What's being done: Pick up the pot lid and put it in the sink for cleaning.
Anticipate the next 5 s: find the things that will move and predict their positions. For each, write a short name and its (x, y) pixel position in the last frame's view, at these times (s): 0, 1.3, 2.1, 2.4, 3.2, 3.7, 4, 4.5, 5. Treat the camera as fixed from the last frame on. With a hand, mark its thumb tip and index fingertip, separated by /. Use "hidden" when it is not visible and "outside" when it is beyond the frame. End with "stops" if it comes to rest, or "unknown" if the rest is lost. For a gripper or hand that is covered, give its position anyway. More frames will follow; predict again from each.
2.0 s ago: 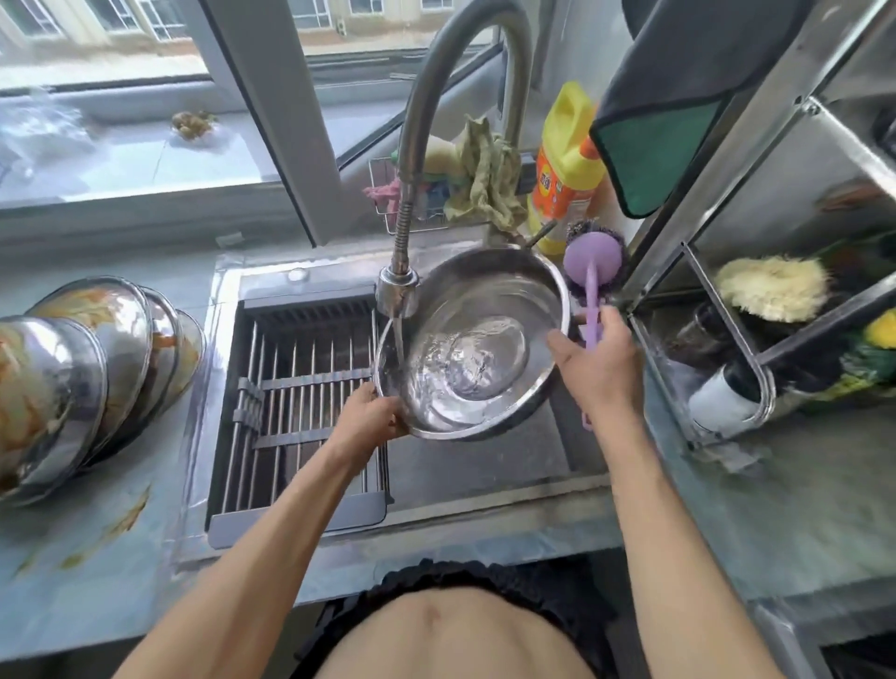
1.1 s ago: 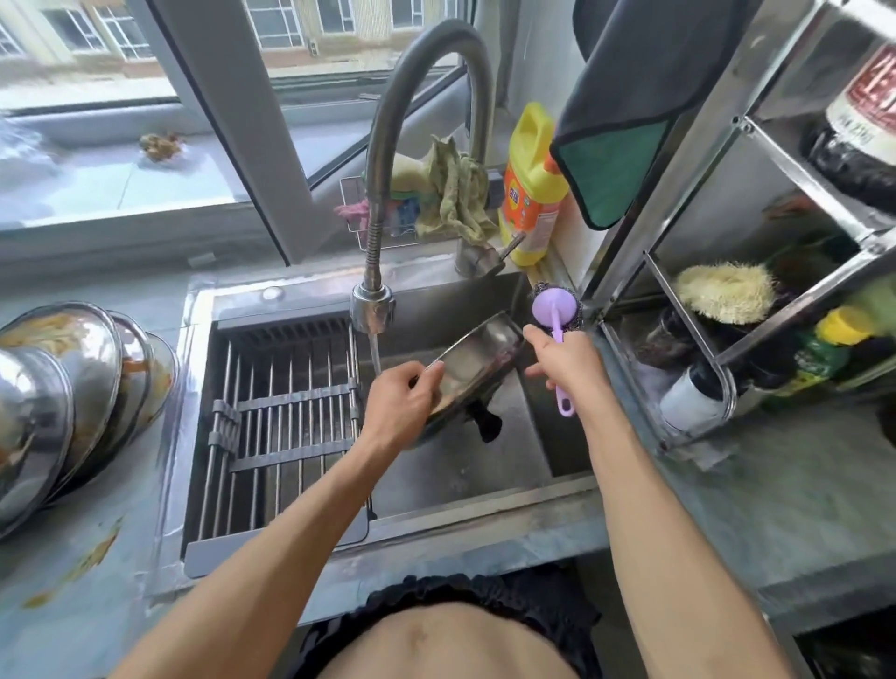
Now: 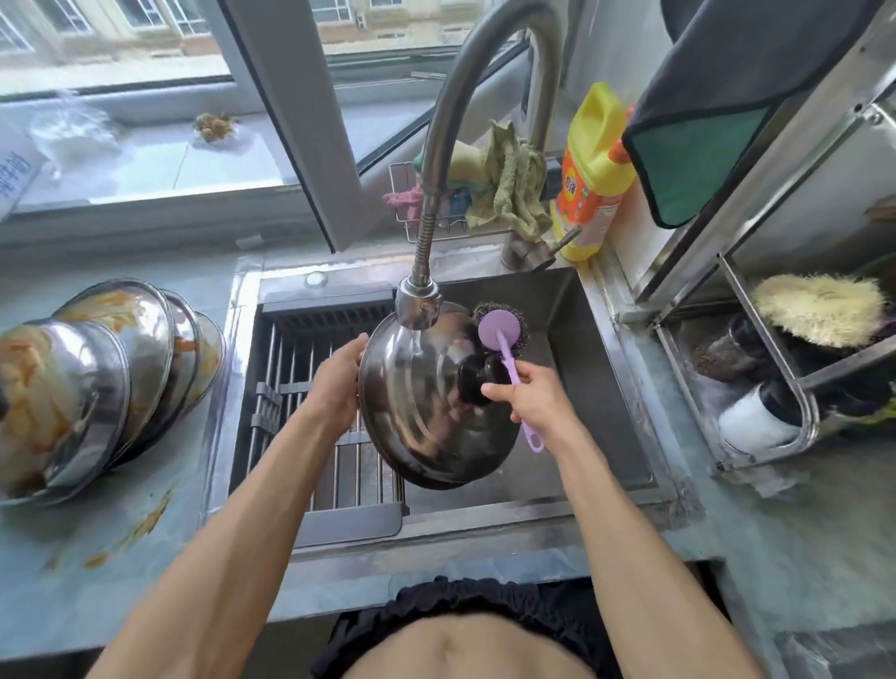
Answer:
deep steel pot lid with black knob: (437, 396) (446, 383) (434, 387) (452, 376) (470, 374) (464, 394) (463, 382) (472, 400) (504, 379)
purple-handled steel wool scrubber: (503, 343) (548, 343) (550, 359) (556, 358) (517, 272) (566, 360) (576, 361) (587, 384) (638, 310)
left hand: (371, 340)/(383, 359) (380, 357)/(388, 374) (353, 385)/(375, 375) (378, 349)/(400, 355) (409, 345)/(429, 352) (394, 365)/(410, 370) (405, 338)/(411, 367) (411, 358)/(415, 373) (418, 365)/(427, 388)
right hand: (486, 389)/(494, 379) (521, 366)/(520, 372) (552, 379)/(538, 394) (561, 377)/(563, 389) (518, 271)/(524, 279) (539, 368)/(551, 389) (537, 359)/(550, 376) (552, 365)/(570, 392) (577, 306)/(584, 327)

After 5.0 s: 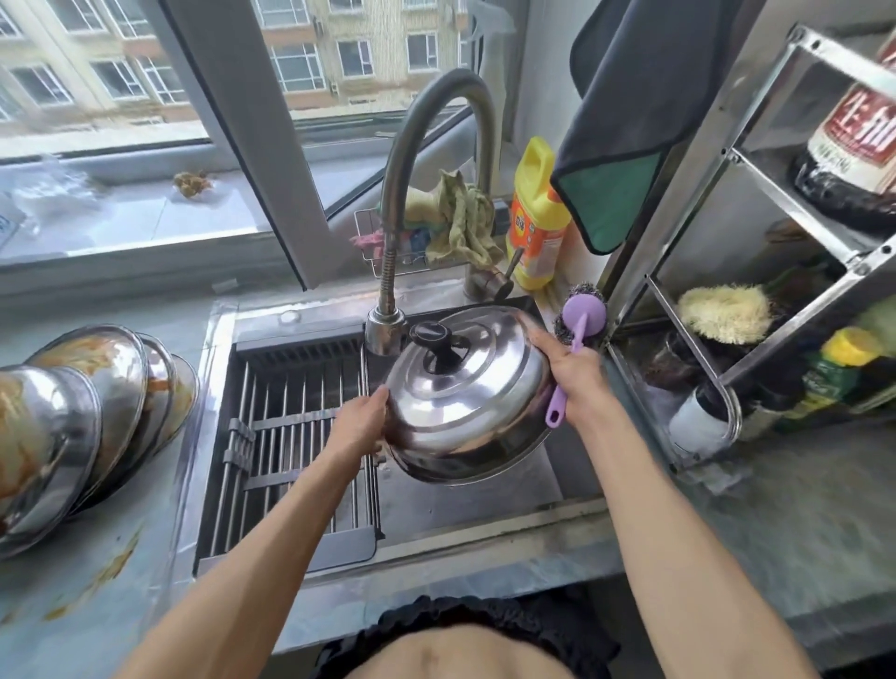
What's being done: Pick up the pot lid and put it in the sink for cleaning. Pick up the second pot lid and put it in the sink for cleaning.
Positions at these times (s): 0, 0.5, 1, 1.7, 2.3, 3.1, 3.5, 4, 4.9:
deep steel pot lid with black knob: (466, 395) (492, 396) (439, 448) (320, 448) (242, 437) (226, 423) (229, 415) stops
purple-handled steel wool scrubber: (581, 325) (479, 342) (388, 362) (211, 329) (207, 298) (182, 287) (30, 322) outside (458, 447)
sauce-stained domed steel pot lid: (39, 456) (39, 456) (39, 456) (39, 456) (39, 456) (39, 456) (39, 456) (47, 446) (343, 443)
left hand: (387, 389)/(396, 411) (429, 403)/(423, 394) (346, 457)/(347, 453) (260, 435)/(264, 438) (176, 431)/(186, 432) (169, 410)/(174, 398) outside/(7, 434) outside (283, 441)/(318, 420)
right hand: (525, 323)/(538, 345) (476, 412)/(507, 396) (399, 442)/(437, 426) (235, 432)/(276, 412) (225, 369)/(213, 368) (177, 334)/(184, 339) (61, 350)/(108, 356) outside/(21, 399) (448, 483)/(435, 518)

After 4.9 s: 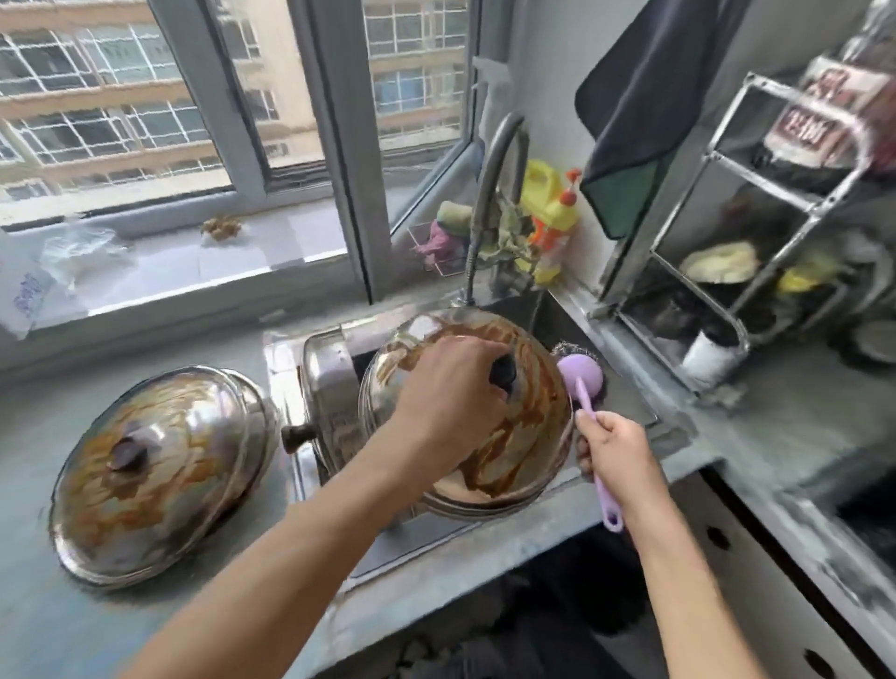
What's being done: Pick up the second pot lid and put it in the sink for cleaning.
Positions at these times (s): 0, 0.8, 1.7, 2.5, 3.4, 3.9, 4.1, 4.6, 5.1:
purple-handled steel wool scrubber: (581, 384) (622, 356) (545, 343) (511, 308) (504, 312) (503, 313) (501, 312) (507, 319) (496, 375)
sauce-stained domed steel pot lid: (469, 410) (535, 398) (484, 384) (494, 368) (493, 379) (493, 382) (491, 386) (483, 391) (488, 432)
left hand: (486, 386)/(502, 369) (502, 352)/(492, 347) (442, 371)/(463, 367) (456, 351)/(466, 346) (463, 369)/(471, 358) (455, 371)/(467, 362) (447, 368)/(467, 366) (459, 361)/(478, 368) (487, 427)/(482, 404)
right hand: (577, 413)/(577, 439) (607, 366)/(598, 375) (557, 353)/(560, 356) (529, 278)/(531, 261) (528, 285)/(536, 265) (531, 284)/(536, 265) (531, 284)/(536, 265) (519, 315)/(525, 299) (518, 358)/(518, 366)

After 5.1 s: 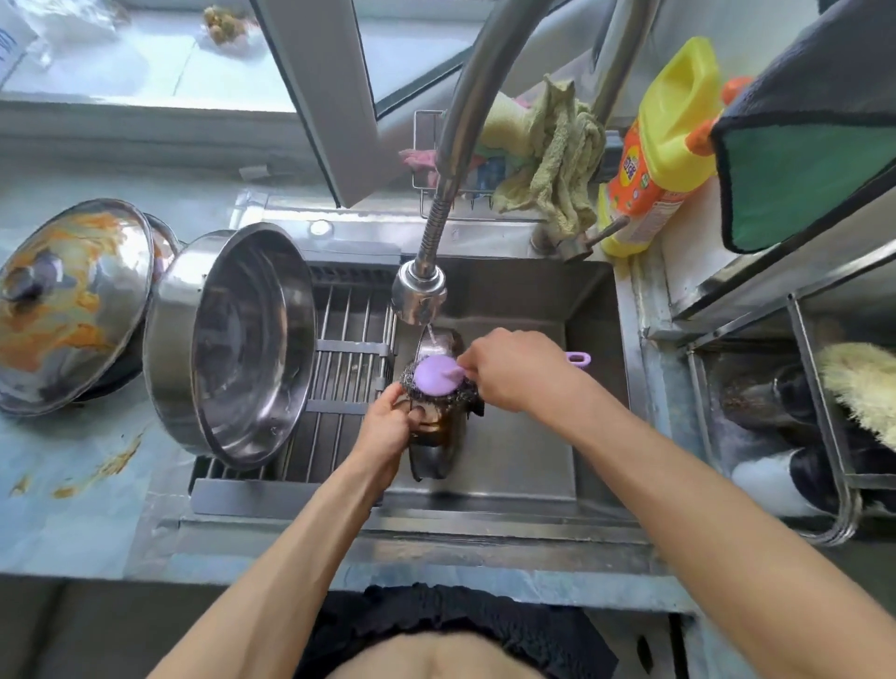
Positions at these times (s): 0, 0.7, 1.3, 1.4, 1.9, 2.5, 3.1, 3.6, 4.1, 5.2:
purple-handled steel wool scrubber: (442, 375) (430, 368) (438, 347) (464, 334) (520, 324) (540, 282) (535, 278) (536, 281) (434, 359) (433, 351)
sauce-stained domed steel pot lid: (435, 417) (420, 428) (433, 411) (438, 409) (434, 396) (476, 389) (482, 391) (468, 393) (443, 414) (420, 424)
left hand: (418, 422)/(428, 390) (395, 395)/(412, 398) (407, 356)/(395, 399) (409, 372)/(400, 412) (408, 384)/(423, 383) (442, 345)/(453, 372) (453, 343)/(459, 369) (438, 362)/(452, 380) (408, 386)/(419, 392) (409, 422)/(407, 422)
right hand: (482, 366)/(479, 375) (485, 369)/(477, 377) (484, 349)/(481, 353) (495, 340)/(493, 340) (543, 313)/(561, 314) (560, 257)/(592, 239) (578, 247)/(589, 243) (557, 259)/(599, 225) (475, 355)/(465, 356) (463, 348)/(458, 346)

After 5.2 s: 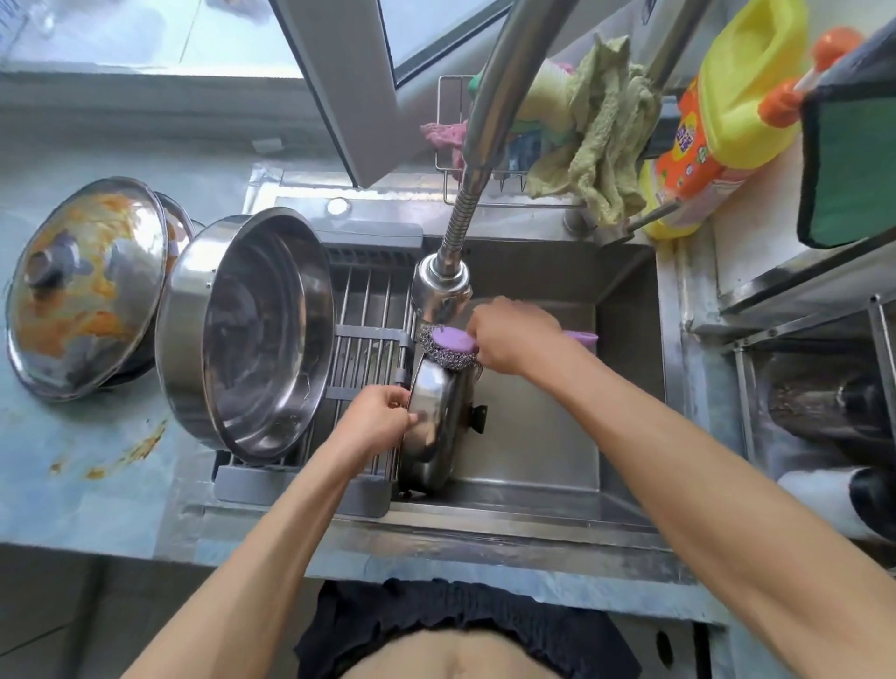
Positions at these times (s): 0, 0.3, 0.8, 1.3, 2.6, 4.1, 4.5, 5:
purple-handled steel wool scrubber: (455, 343) (451, 341) (457, 358) (474, 338) (463, 339) (490, 328) (457, 334) (480, 327)
sauce-stained domed steel pot lid: (440, 417) (436, 417) (466, 420) (456, 416) (446, 411) (469, 412) (468, 417) (462, 412)
left hand: (429, 415)/(427, 415) (415, 420)/(413, 426) (420, 390)/(431, 379) (416, 393)/(424, 395) (406, 401)/(418, 404) (405, 350)/(425, 375) stops
right hand: (487, 342)/(481, 338) (482, 334)/(475, 329) (492, 347)/(488, 351) (503, 334)/(499, 335) (479, 330)/(491, 332) (526, 349)/(515, 352) (504, 344)/(494, 348) (504, 331)/(506, 333)

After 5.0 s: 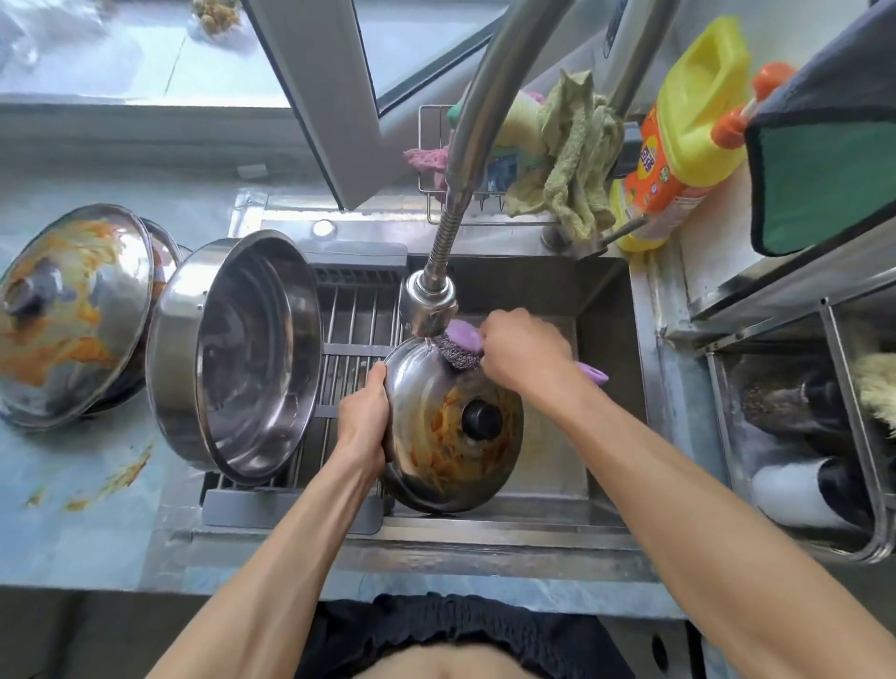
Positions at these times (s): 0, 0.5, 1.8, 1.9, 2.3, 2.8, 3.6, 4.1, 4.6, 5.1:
purple-handled steel wool scrubber: (466, 340) (468, 337) (509, 346) (480, 359) (513, 372) (503, 394) (491, 396) (484, 405) (486, 375) (475, 346)
sauce-stained domed steel pot lid: (452, 424) (457, 421) (427, 397) (417, 387) (420, 378) (434, 376) (431, 375) (434, 371) (452, 398) (464, 392)
left hand: (388, 367)/(407, 389) (390, 371)/(404, 383) (359, 364)/(372, 366) (345, 357)/(359, 358) (348, 356)/(353, 362) (370, 358)/(374, 371) (369, 359)/(388, 366) (369, 357)/(392, 375) (390, 341)/(415, 353) (403, 328)/(425, 346)
right hand: (490, 343)/(491, 345) (501, 351)/(494, 357) (528, 357)/(528, 374) (515, 376)/(510, 390) (535, 386)/(528, 397) (525, 411)/(515, 412) (521, 411)/(512, 409) (515, 423)/(508, 418) (520, 399)/(511, 405) (504, 363)/(505, 367)

